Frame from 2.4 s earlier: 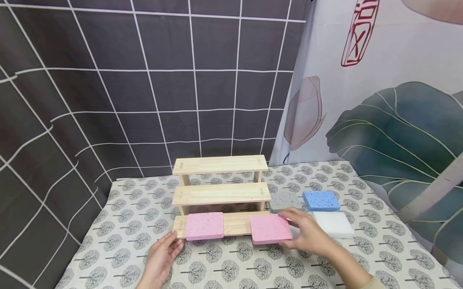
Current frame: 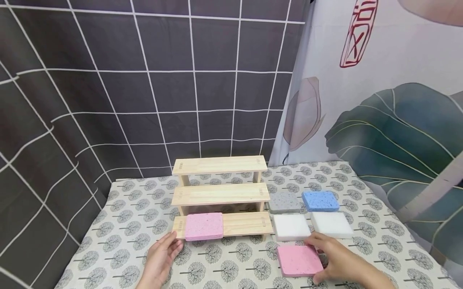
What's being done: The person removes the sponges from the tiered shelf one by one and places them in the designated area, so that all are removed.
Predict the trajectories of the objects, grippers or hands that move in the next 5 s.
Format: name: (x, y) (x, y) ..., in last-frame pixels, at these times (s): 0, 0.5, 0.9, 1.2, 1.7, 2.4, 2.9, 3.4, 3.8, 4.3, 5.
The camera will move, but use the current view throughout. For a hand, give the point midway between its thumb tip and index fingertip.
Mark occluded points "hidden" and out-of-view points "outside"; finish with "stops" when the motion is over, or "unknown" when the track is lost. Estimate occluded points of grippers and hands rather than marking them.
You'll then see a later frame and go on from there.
pink sponge: (204, 226) (204, 226) (204, 226) (204, 226) (204, 226) (204, 226) (204, 226) (204, 226) (204, 226) (205, 226) (213, 229)
right hand: (309, 261) (308, 237) (297, 221) (287, 216) (267, 211) (241, 208) (226, 217) (219, 223) (216, 226) (216, 227) (224, 230)

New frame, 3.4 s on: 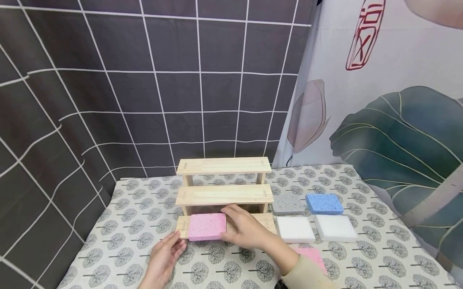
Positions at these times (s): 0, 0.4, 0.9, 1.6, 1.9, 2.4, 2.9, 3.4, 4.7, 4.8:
pink sponge: (208, 226) (207, 226) (208, 226) (216, 230) (226, 231) (232, 229) (245, 228) (259, 228) (279, 231) (283, 232)
right hand: (223, 223) (219, 226) (219, 227) (228, 231) (236, 232) (242, 230) (256, 228) (270, 228) (289, 233) (292, 234)

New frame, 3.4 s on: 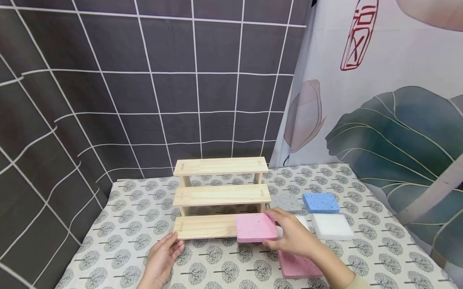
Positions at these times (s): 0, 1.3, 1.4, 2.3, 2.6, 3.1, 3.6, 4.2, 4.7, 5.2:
pink sponge: (257, 227) (276, 230) (280, 231) (300, 232) (307, 232) (315, 234) (326, 239) (341, 242) (346, 252) (347, 258)
right hand: (267, 228) (286, 232) (289, 233) (309, 236) (316, 236) (325, 238) (337, 241) (351, 246) (357, 255) (360, 259)

